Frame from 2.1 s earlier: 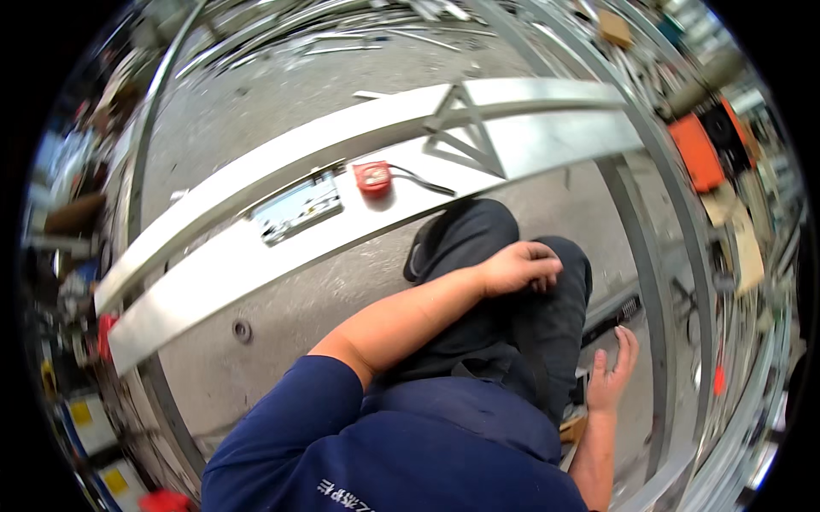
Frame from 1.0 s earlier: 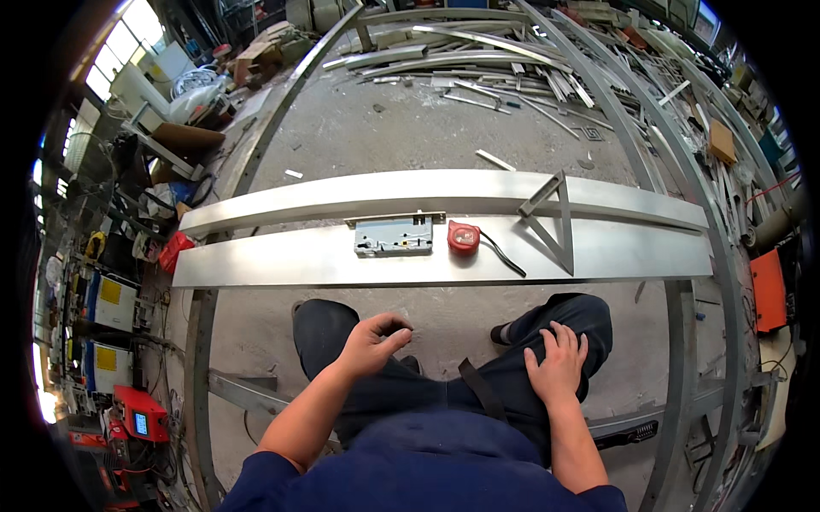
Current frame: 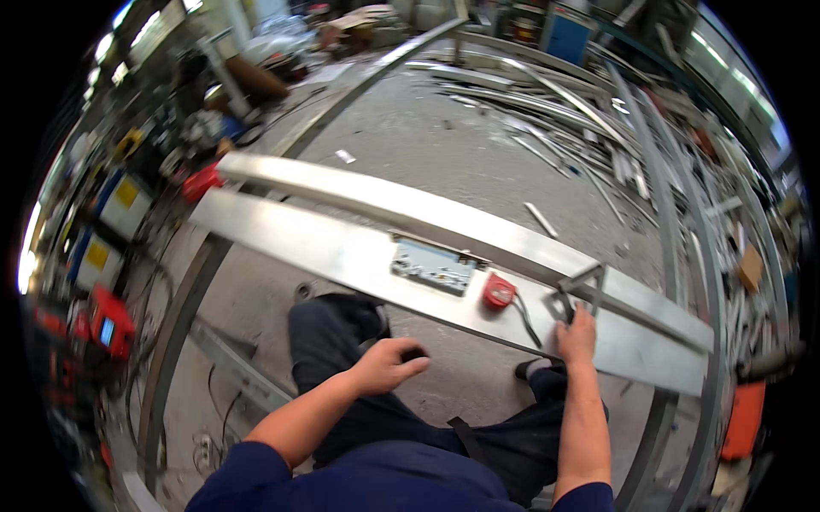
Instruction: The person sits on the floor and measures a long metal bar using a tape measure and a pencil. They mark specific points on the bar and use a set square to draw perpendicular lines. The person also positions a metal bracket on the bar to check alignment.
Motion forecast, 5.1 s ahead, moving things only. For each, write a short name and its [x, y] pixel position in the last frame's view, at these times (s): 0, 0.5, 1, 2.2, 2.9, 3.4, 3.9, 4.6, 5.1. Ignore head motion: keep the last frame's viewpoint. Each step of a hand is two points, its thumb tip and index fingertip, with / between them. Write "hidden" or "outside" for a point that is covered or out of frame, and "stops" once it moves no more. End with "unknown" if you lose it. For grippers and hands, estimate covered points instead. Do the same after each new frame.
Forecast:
metal triangular set square: [580, 292] [450, 319] [224, 330] hidden hidden hidden hidden hidden [258, 384]
red tape measure: [498, 292] [498, 292] [498, 292] [498, 292] [498, 292] [496, 303] [534, 322] [541, 363] [492, 404]
metal mortise lock body: [433, 265] [433, 265] [433, 265] [440, 265] [436, 269] [439, 275] [439, 277] [473, 287] [473, 287]
left hand: [426, 365]/[426, 358] [404, 343]/[431, 325] [236, 341]/[233, 334] [441, 280]/[432, 239] [448, 296]/[446, 254] [444, 302]/[447, 257] [428, 295]/[437, 251] [496, 343]/[500, 323] [437, 380]/[432, 374]
right hand: [561, 323]/[577, 303] [485, 371]/[472, 349] [514, 367]/[520, 339] [528, 372]/[546, 354] [525, 365]/[542, 345] [485, 330]/[513, 298] [520, 333]/[549, 315] [545, 373]/[538, 348] [491, 419]/[485, 386]

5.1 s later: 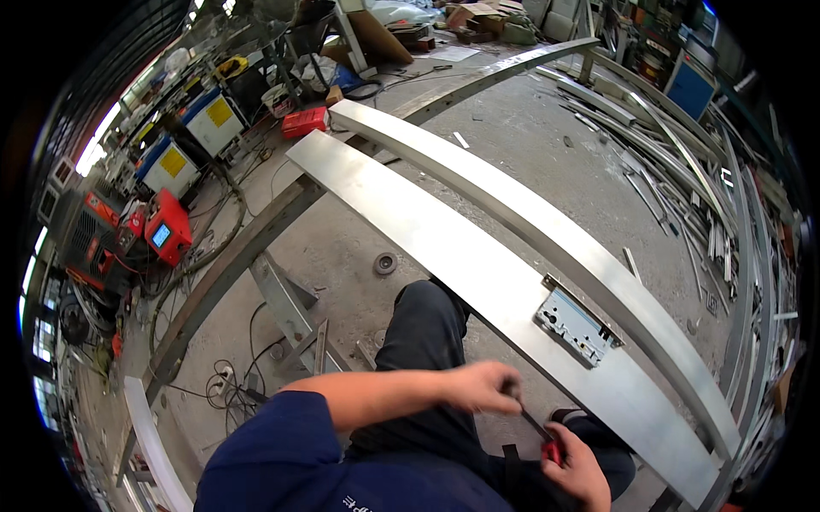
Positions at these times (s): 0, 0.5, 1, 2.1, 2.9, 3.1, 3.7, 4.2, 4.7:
red tape measure: [552, 449] [637, 477] [590, 418] [613, 422] [618, 405] stops
metal mortise lock body: [577, 325] [577, 325] [577, 325] [577, 325] [576, 324] [576, 323] [574, 320] [555, 304] [557, 307]
left hand: [517, 412]/[513, 402] [282, 181]/[290, 182] [423, 221]/[428, 229] [405, 210]/[405, 223] [535, 328]/[561, 280] [535, 326]/[557, 283] [533, 323]/[556, 280] [515, 307]/[539, 262] [522, 313]/[544, 271]
right hand: [545, 464]/[551, 429] [640, 485]/[631, 493] [590, 396]/[592, 401] [610, 401]/[613, 411] [624, 387]/[625, 393] [629, 384]/[628, 390] [630, 387]/[630, 393] stops

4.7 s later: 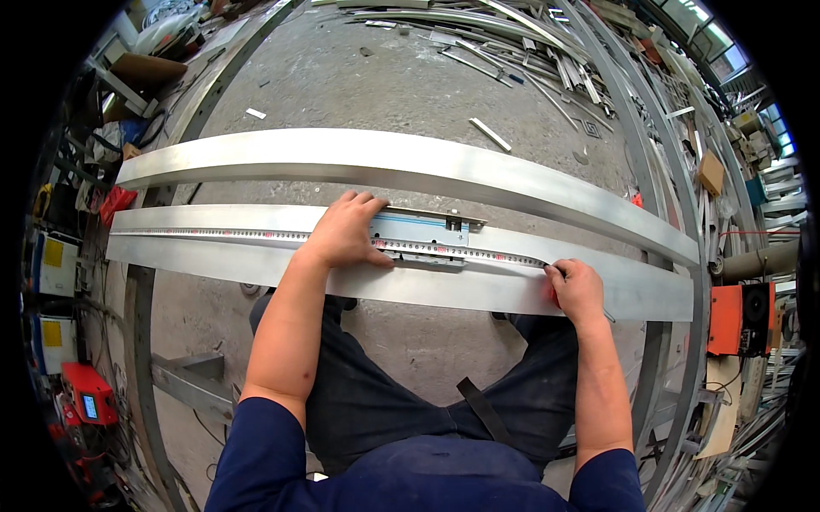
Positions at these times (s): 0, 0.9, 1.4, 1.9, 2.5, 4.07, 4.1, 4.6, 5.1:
red tape measure: [552, 289] [550, 289] [547, 292] [547, 294] [546, 294] [512, 354] [509, 354] [506, 378] [531, 371]
left hand: [384, 262]/[382, 205] [387, 263]/[384, 204] [387, 263]/[386, 204] [386, 261]/[386, 205] [385, 261]/[386, 205] [358, 262]/[331, 213] [352, 264]/[324, 216] [180, 288]/[199, 270] [430, 272]/[409, 236]
right hand: [550, 268]/[554, 275] [548, 266]/[553, 272] [548, 266]/[554, 273] [547, 267]/[554, 274] [547, 267]/[554, 276] [508, 322]/[511, 324] [502, 322]/[504, 323] [479, 359]/[480, 362] [513, 335]/[507, 321]

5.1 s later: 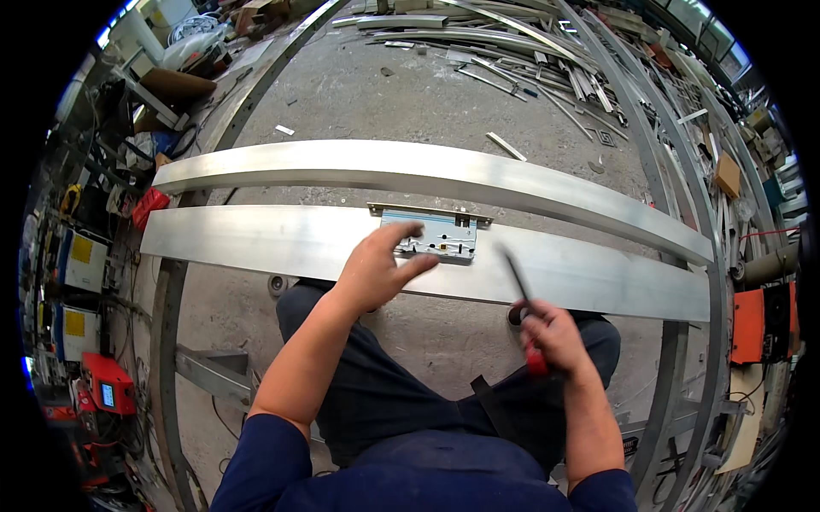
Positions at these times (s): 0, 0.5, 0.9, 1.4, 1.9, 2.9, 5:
red tape measure: [536, 356] [568, 275] [589, 280] [580, 276] stops
left hand: [436, 256]/[419, 228] [447, 268]/[434, 205] [238, 284]/[231, 285] [236, 366]/[232, 378] [293, 273]/[281, 285] [304, 413]/[288, 406] [354, 396]/[324, 369]
right hand: [519, 323]/[515, 312] [573, 255]/[585, 250] [599, 261]/[614, 245] [634, 300]/[653, 283] [643, 431]/[647, 432] [504, 262]/[527, 218] unknown

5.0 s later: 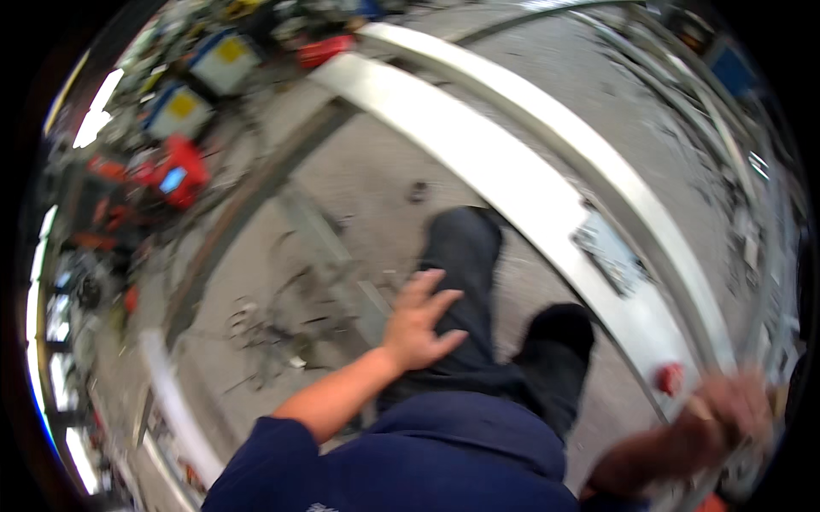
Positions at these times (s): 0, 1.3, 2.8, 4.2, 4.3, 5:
wooden pencil: hidden [661, 385] [623, 291] [616, 281] [618, 284] [621, 291]
left hand: [461, 334]/[456, 294] [600, 279]/[623, 229] [601, 232]/[604, 228] stops

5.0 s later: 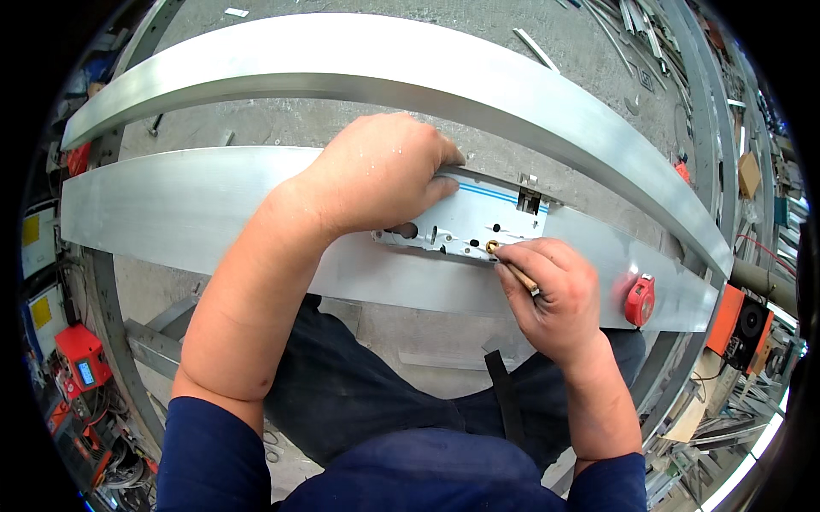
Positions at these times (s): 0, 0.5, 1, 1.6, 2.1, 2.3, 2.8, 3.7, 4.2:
wooden pencil: [518, 271] [485, 243] [439, 244] [436, 246] [437, 255] [434, 253] [426, 229] [444, 223] [434, 249]
left hand: [441, 183]/[443, 161] [441, 182]/[445, 161] [429, 174]/[442, 170] [426, 174]/[445, 168] [426, 175]/[442, 170] [428, 174]/[442, 169] [431, 176]/[445, 165] [432, 175]/[447, 163] [425, 173]/[449, 168]
right hand: [501, 270]/[502, 255] [472, 253]/[473, 235] [431, 250]/[428, 234] [428, 251]/[425, 236] [423, 252]/[417, 235] [418, 250]/[411, 233] [420, 238]/[414, 222] [431, 233]/[433, 224] [434, 253]/[430, 244]

